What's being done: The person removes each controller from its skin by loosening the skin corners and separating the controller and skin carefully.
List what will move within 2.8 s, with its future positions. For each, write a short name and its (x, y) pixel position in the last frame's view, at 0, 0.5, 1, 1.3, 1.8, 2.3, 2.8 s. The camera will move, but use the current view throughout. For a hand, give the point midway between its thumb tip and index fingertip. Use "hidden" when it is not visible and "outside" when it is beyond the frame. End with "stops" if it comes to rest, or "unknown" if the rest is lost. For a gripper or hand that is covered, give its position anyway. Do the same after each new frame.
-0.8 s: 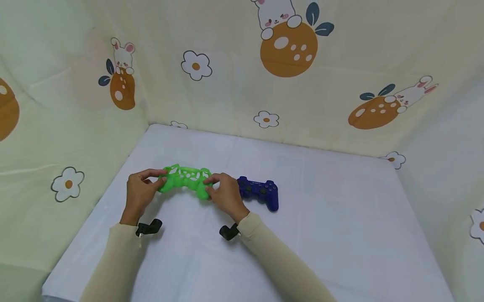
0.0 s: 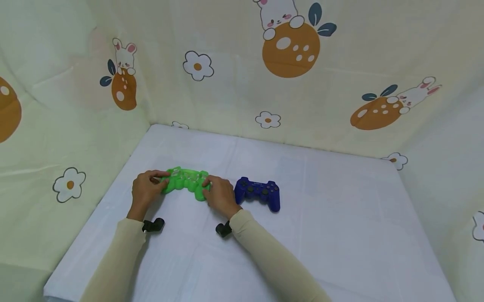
dark blue game controller: (257, 191) (257, 191) (257, 191) (257, 191) (260, 192) (261, 195) (276, 205)
left hand: (178, 177) (189, 170) (236, 172) (256, 176) (265, 185) (266, 188) (279, 198)
right hand: (211, 187) (218, 183) (273, 172) (289, 179) (286, 192) (281, 196) (296, 206)

